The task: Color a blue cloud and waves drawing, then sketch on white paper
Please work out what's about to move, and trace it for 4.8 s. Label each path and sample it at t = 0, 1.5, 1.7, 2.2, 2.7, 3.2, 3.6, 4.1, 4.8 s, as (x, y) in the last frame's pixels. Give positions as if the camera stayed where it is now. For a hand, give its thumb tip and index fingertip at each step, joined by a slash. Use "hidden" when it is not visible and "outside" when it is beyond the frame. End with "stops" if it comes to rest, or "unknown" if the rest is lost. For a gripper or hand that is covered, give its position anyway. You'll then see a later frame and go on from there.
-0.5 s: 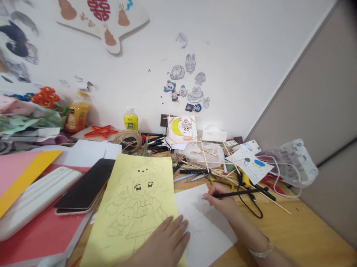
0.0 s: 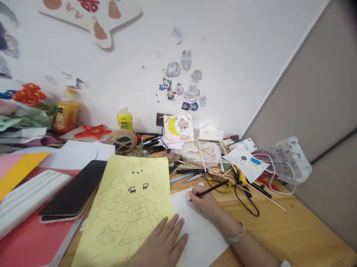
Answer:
right hand: (191, 193)/(198, 200) (190, 194)/(198, 200) (191, 194)/(198, 200) (196, 190)/(203, 197) (195, 192)/(202, 198) (195, 192)/(202, 198) (197, 189)/(203, 197) (193, 196)/(202, 202) (194, 196)/(202, 202)

